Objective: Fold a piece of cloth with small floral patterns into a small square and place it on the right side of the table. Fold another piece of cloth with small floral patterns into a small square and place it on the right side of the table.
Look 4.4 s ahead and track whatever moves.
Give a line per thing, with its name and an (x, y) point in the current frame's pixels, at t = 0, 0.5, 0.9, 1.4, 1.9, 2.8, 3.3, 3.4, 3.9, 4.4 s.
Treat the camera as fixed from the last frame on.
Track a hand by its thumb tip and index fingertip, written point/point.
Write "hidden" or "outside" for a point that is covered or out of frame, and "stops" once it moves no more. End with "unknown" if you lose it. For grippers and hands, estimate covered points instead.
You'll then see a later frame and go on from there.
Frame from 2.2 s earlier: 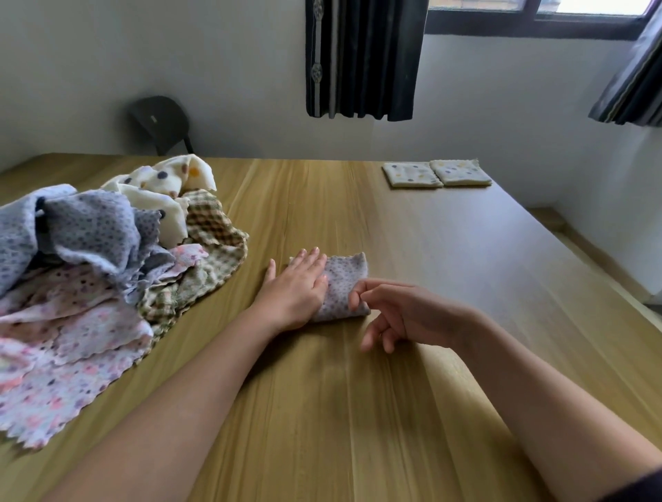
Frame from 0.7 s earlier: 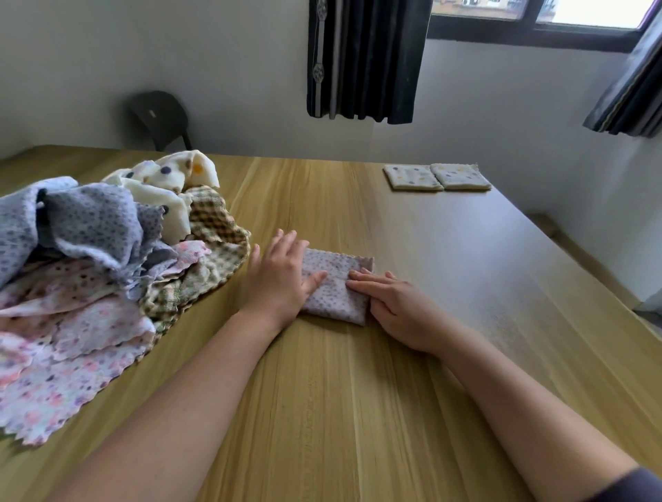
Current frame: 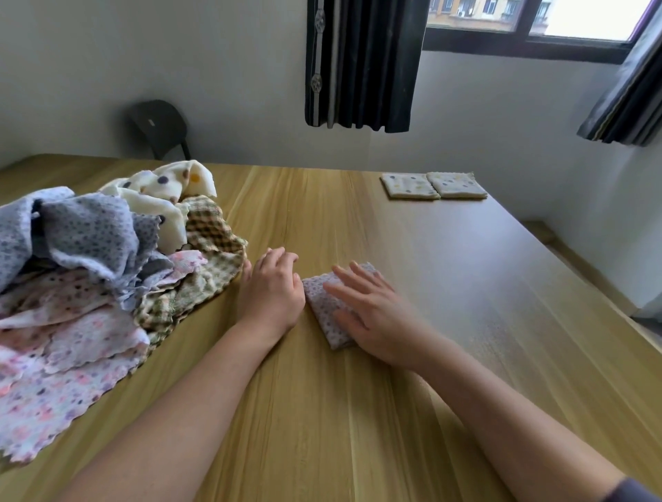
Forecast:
lavender small-floral cloth: (341, 302) (358, 244) (355, 202) (352, 184) (350, 181) (358, 185) stops
lavender small-floral cloth with an orange spot: (103, 240) (103, 240) (103, 240) (103, 240) (103, 240) (103, 240) (107, 235) (128, 227) (317, 301) (341, 305)
left hand: (294, 270)/(293, 252) (310, 238)/(298, 223) (310, 228)/(296, 209) (309, 227)/(295, 207) (308, 227)/(295, 205) (213, 272)/(221, 266) (92, 247)/(88, 251) (120, 231)/(123, 233) (328, 300)/(336, 302) (305, 287)/(297, 256)
right hand: (332, 306)/(320, 283) (334, 253)/(334, 231) (337, 205)/(339, 193) (335, 187)/(339, 179) (335, 177)/(337, 165) (281, 283)/(280, 262) (238, 302)/(239, 277) (250, 298)/(249, 275) (353, 291)/(348, 279) (395, 284)/(386, 271)

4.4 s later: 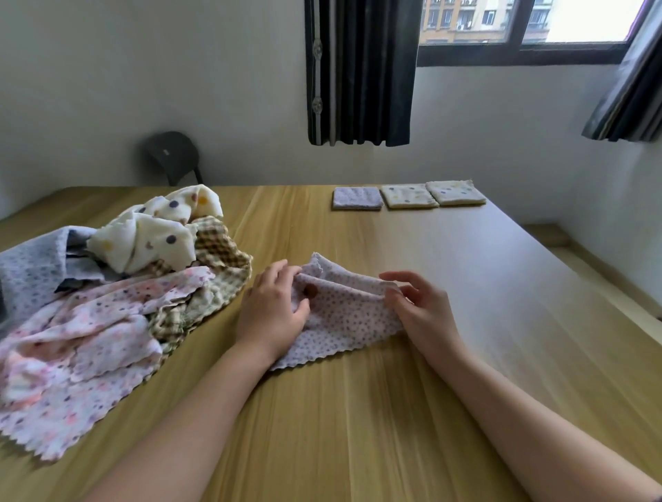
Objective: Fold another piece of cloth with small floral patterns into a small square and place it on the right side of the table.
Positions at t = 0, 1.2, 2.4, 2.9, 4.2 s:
lavender small-floral cloth with an orange spot: (339, 313) (342, 330) (344, 286) (346, 324) (346, 338)
left hand: (305, 297)/(296, 268) (300, 294)/(295, 289) (291, 278)/(296, 279) (290, 310)/(272, 333) (295, 299)/(289, 276)
right hand: (387, 289)/(378, 278) (377, 283)/(382, 275) (409, 277)/(401, 281) (413, 300)/(402, 324) (376, 309)/(380, 281)

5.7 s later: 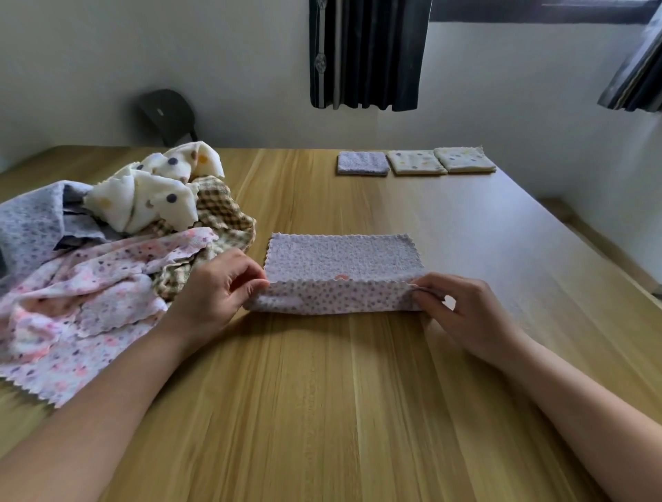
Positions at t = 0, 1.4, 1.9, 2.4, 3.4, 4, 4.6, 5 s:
lavender small-floral cloth with an orange spot: (339, 274) (341, 286) (335, 276) (338, 276) (343, 300) (358, 290) (354, 276) (346, 279)
left hand: (267, 281)/(267, 280) (257, 239)/(256, 251) (263, 227)/(252, 230) (275, 234)/(266, 223) (320, 270)/(313, 261) (335, 322)/(322, 317) (332, 344)/(333, 289) (317, 300)/(322, 301)
right hand: (414, 298)/(405, 295) (419, 261)/(413, 269) (401, 239)/(394, 246) (395, 238)/(398, 217) (376, 279)/(365, 281) (397, 296)/(360, 279) (364, 296)/(343, 286) (356, 315)/(352, 298)

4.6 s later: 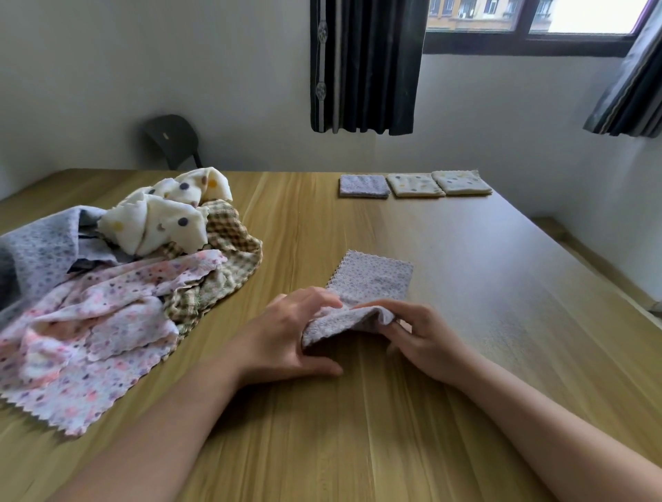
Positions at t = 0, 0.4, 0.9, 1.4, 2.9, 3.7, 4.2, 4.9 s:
lavender small-floral cloth with an orange spot: (362, 297) (354, 301) (355, 308) (350, 290) (355, 293) (359, 293) (350, 296) (345, 293)
left hand: (342, 366)/(342, 310) (328, 322)/(332, 322) (332, 320)/(334, 324) (319, 267)/(319, 280) (358, 286)/(346, 264) (366, 298)/(347, 263) (309, 265)/(312, 261) (326, 313)/(321, 305)
right hand: (372, 318)/(352, 308) (366, 337)/(361, 320) (390, 326)/(386, 340) (386, 276)/(370, 286) (368, 259)/(375, 291) (397, 283)/(391, 302) (361, 272)/(348, 261) (349, 284)/(330, 264)

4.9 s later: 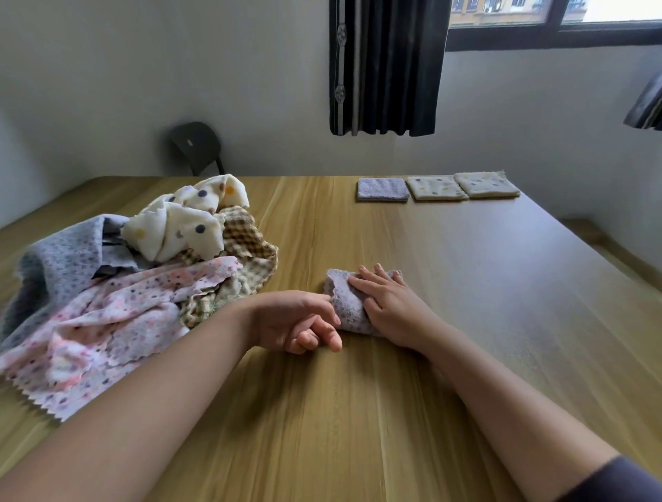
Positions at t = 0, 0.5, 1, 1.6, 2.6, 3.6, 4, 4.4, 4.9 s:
left hand: (340, 324)/(335, 316) (340, 328)/(335, 325) (337, 313)/(332, 325) (347, 325)/(339, 323) (335, 321)/(326, 326) (330, 330)/(319, 326) (344, 286)/(332, 250) (332, 299)/(315, 265) (327, 321)/(328, 309)

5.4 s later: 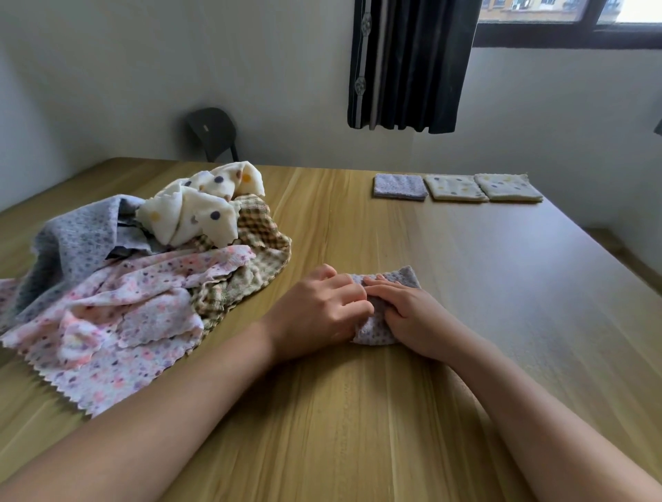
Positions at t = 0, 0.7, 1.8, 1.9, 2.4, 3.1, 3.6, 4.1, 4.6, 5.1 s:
lavender small-floral cloth with an orange spot: (380, 306) (376, 308) (376, 305) (378, 306) (388, 306) (388, 310) (387, 311) (384, 313) (386, 320) (389, 323)
left hand: (362, 311)/(363, 311) (326, 319)/(338, 315) (355, 300)/(348, 276) (363, 325)/(367, 304) (361, 325)/(364, 327) (363, 337)/(370, 323) (378, 341)/(372, 336) (373, 337)/(366, 339) (378, 352)/(382, 355) (361, 341)/(370, 340)
right hand: (387, 306)/(355, 286) (374, 309)/(366, 273) (394, 304)/(383, 270) (393, 309)/(372, 284) (405, 310)/(381, 301) (414, 339)/(385, 321) (414, 341)/(385, 327) (414, 340)/(385, 326) (429, 348)/(383, 338) (429, 339)/(393, 345)

